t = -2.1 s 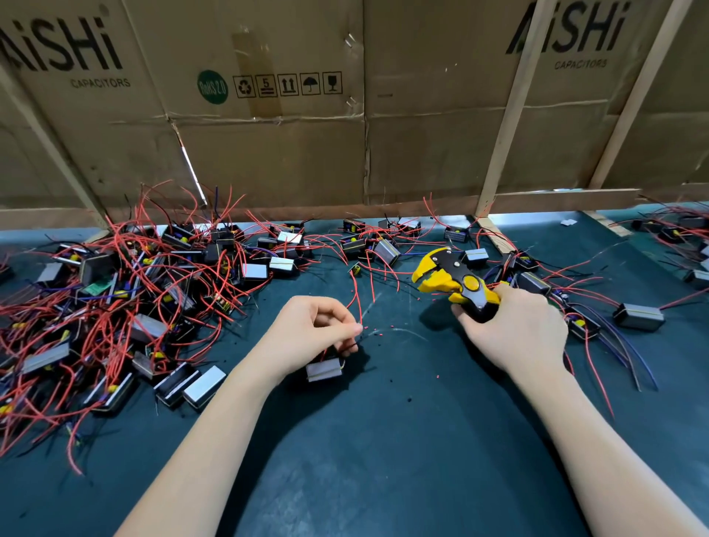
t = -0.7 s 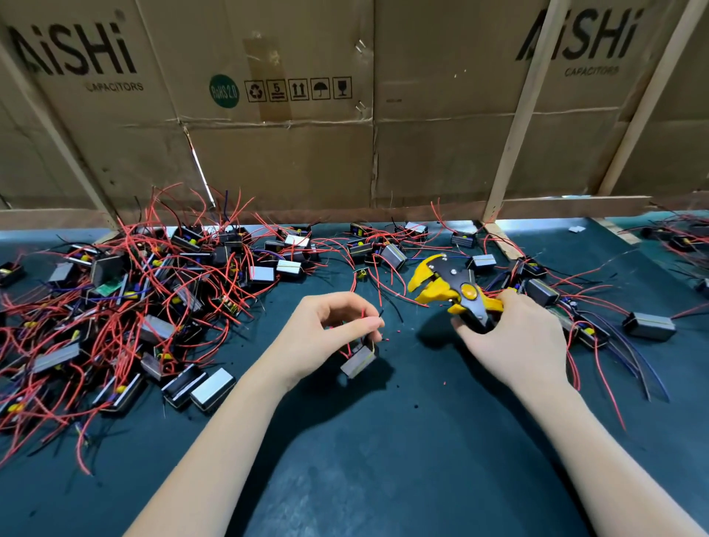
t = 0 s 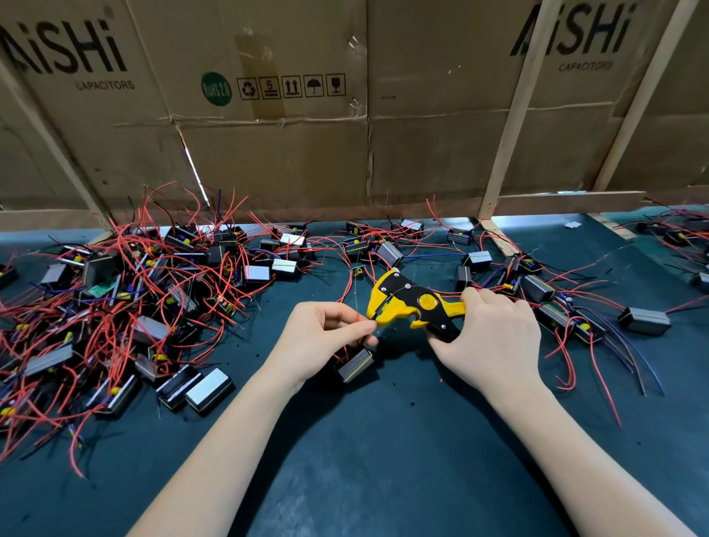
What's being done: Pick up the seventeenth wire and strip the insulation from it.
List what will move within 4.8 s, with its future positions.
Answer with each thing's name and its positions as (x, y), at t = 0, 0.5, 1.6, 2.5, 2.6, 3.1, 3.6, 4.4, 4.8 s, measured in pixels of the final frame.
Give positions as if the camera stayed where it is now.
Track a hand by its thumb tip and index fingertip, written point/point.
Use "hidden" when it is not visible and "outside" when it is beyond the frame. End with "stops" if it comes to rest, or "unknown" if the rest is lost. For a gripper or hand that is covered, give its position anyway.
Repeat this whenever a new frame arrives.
yellow and black wire stripper: (414, 303) (413, 308) (406, 306) (464, 279) (460, 284) (442, 293) (430, 294) (431, 292) (472, 278)
small black and silver module with wires: (356, 365) (353, 367) (348, 365) (341, 376) (338, 379) (332, 377) (338, 377) (339, 375) (314, 369)
left hand: (373, 325)/(369, 333) (373, 334)/(369, 339) (366, 333)/(363, 338) (363, 342)/(355, 349) (362, 345)/(354, 352) (363, 339)/(356, 348) (363, 338)/(358, 348) (365, 339)/(357, 348) (346, 338)/(341, 346)
right hand: (430, 334)/(467, 322) (428, 336)/(465, 324) (411, 325)/(452, 328) (458, 300)/(496, 314) (456, 302)/(493, 318) (444, 313)/(485, 310) (429, 319)/(470, 315) (429, 310)/(467, 323) (460, 293)/(491, 313)

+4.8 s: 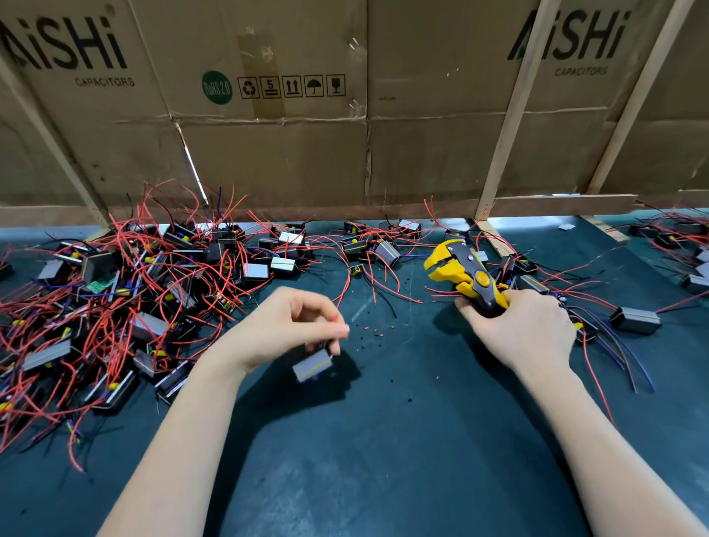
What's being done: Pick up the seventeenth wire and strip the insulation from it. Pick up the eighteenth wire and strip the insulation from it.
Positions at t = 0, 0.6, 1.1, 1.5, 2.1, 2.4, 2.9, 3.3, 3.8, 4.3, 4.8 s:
yellow and black wire stripper: (469, 277) (541, 249) (484, 271) (453, 272) (490, 269) (495, 267) (496, 265) (491, 265) (492, 265) (484, 270) (431, 286)
small black and silver module with wires: (312, 365) (440, 255) stops
small black and silver module with wires: hidden hidden hidden hidden hidden (227, 270) (238, 257) (323, 306) (319, 321) (330, 332) (322, 324)
left hand: (344, 335)/(340, 342) (377, 323)/(399, 272) (203, 277)/(178, 245) (222, 297)/(222, 280) (222, 277)/(211, 237) (219, 284)/(223, 265) (248, 261)/(233, 240) (317, 327)/(321, 295) (308, 298)/(291, 302) (329, 297)/(327, 288) (344, 320)/(356, 303)
right hand: (457, 292)/(487, 311) (508, 257)/(520, 296) (444, 286)/(445, 297) (432, 306)/(432, 303) (460, 281)/(454, 288) (462, 280)/(454, 288) (462, 278)/(454, 288) (462, 279)/(453, 288) (457, 285)/(454, 291) (444, 297)/(456, 309) (437, 313)/(476, 310)

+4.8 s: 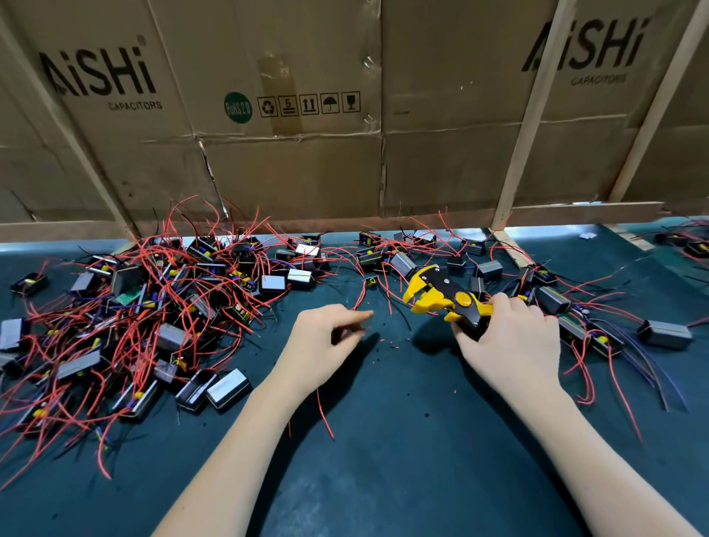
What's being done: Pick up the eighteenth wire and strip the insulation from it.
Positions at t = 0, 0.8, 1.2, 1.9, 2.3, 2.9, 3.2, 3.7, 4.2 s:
yellow and black wire stripper: (448, 298) (415, 312) (415, 315) (409, 324) (407, 325) (414, 325) (410, 324) (411, 325) (425, 315)
small black and silver module with wires: (338, 335) (358, 364) (355, 368) (351, 388) (350, 392) (349, 392) (352, 392) (352, 392) (346, 407)
left hand: (360, 332)/(372, 315) (376, 339)/(358, 328) (372, 343)/(356, 329) (369, 355)/(346, 332) (369, 355)/(343, 331) (366, 355)/(353, 336) (367, 356)/(350, 334) (367, 358)/(349, 335) (373, 367)/(355, 342)
right hand: (454, 325)/(494, 322) (434, 343)/(469, 319) (436, 343)/(468, 324) (431, 351)/(457, 339) (417, 343)/(453, 339) (424, 340)/(459, 335) (422, 348)/(457, 322) (421, 348)/(455, 340) (436, 334)/(469, 336)

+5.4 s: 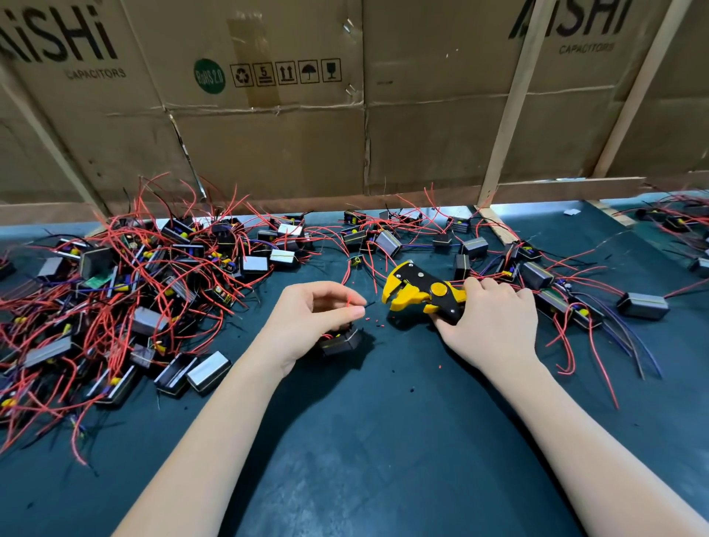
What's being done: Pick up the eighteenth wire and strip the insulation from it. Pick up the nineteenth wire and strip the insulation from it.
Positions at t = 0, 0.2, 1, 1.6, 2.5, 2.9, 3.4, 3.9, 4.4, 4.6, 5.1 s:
yellow and black wire stripper: (425, 293) (415, 294) (408, 293) (406, 295) (403, 302) (414, 292) (439, 277) (480, 254) (526, 238) (487, 260) (498, 256)
small black and silver module with wires: (339, 341) (345, 343) (347, 346) (348, 347) (346, 354) (345, 352) (313, 374) (335, 339) (480, 293) hidden hidden
left hand: (363, 314)/(362, 308) (367, 315)/(356, 307) (364, 317)/(345, 308) (363, 318)/(343, 309) (362, 327)/(344, 316) (363, 327)/(344, 313) (353, 363)/(337, 336) (361, 314)/(367, 302) (307, 271)/(310, 243) (210, 257)/(207, 233) (231, 289)/(226, 273)
right hand: (432, 313)/(469, 300) (425, 316)/(460, 300) (420, 319)/(452, 310) (414, 320)/(448, 314) (414, 318)/(447, 321) (427, 310)/(458, 314) (440, 290)/(475, 306) (472, 268)/(506, 292) (491, 249)/(508, 282) (460, 266)/(459, 283) (465, 267)/(463, 281)

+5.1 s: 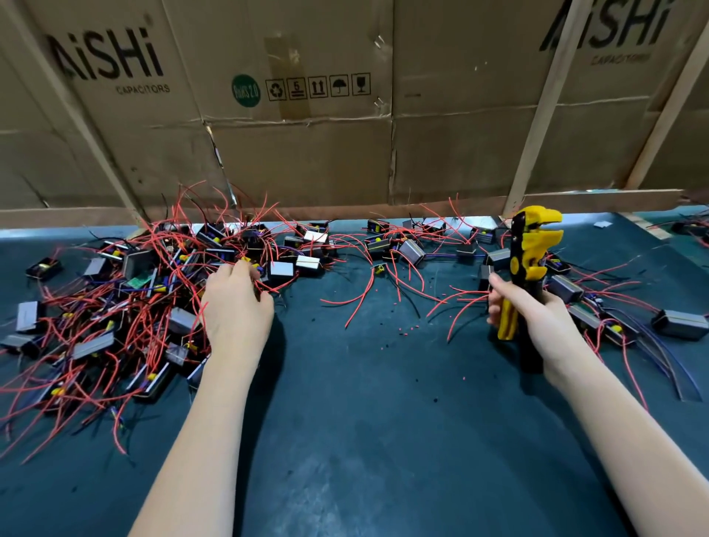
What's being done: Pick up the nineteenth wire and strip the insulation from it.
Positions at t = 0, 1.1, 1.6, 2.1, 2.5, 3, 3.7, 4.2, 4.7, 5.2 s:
yellow and black wire stripper: (526, 268) (525, 266) (525, 267) (519, 267) (470, 282) (442, 301) stops
small black and silver module with wires: (281, 270) (294, 273) (346, 321) (342, 328) (369, 343) (366, 354) stops
left hand: (260, 292)/(255, 278) (298, 281)/(287, 272) (342, 326)/(344, 317) (337, 285)/(323, 295) (370, 299)/(370, 297) (396, 326)/(391, 324) (392, 324)/(388, 325) (390, 323)/(387, 327) stops
right hand: (492, 278)/(489, 292) (488, 276)/(490, 295) (490, 277)/(492, 294) (483, 285)/(480, 292) (451, 305)/(479, 323) (447, 321)/(480, 316) (446, 337)/(480, 319) (446, 337)/(479, 315) (445, 338)/(480, 316) (449, 336)/(484, 318)

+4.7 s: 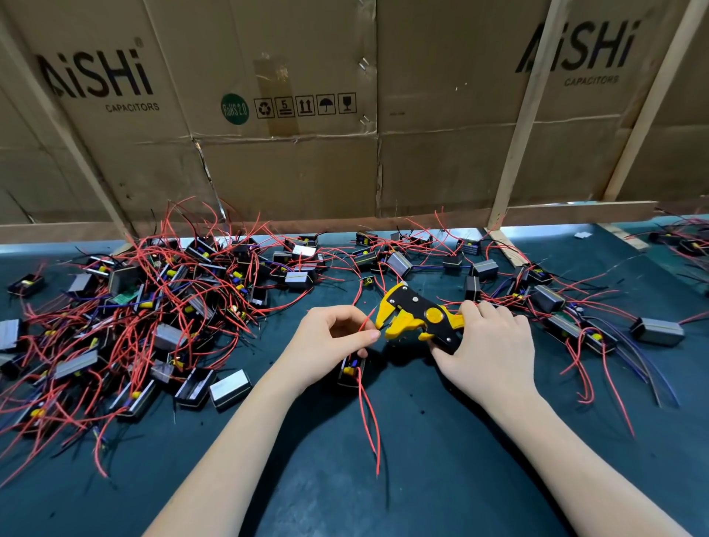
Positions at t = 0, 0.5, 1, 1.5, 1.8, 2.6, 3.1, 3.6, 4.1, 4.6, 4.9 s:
yellow and black wire stripper: (421, 317) (424, 315) (422, 317) (422, 318) (423, 323) (400, 317) (400, 315) (425, 301) (414, 306) stops
small black and silver module with wires: (350, 371) (353, 373) (358, 380) (357, 382) (357, 386) (348, 378) (352, 381) (350, 384) (355, 383) (349, 379) (353, 384)
left hand: (375, 337)/(371, 339) (373, 338)/(371, 340) (378, 341)/(375, 340) (378, 342)/(374, 342) (377, 346)/(374, 347) (368, 303)/(372, 325) (366, 298)/(379, 326) (369, 334)/(368, 337) (370, 333)/(361, 331) (373, 338)/(370, 341) (371, 336)/(366, 341)
right hand: (432, 349)/(466, 326) (436, 347)/(470, 328) (426, 338)/(460, 331) (425, 336)/(462, 337) (424, 338)/(462, 342) (412, 351)/(436, 313) (435, 346)/(460, 316) (442, 329)/(486, 313) (434, 333)/(476, 304) stops

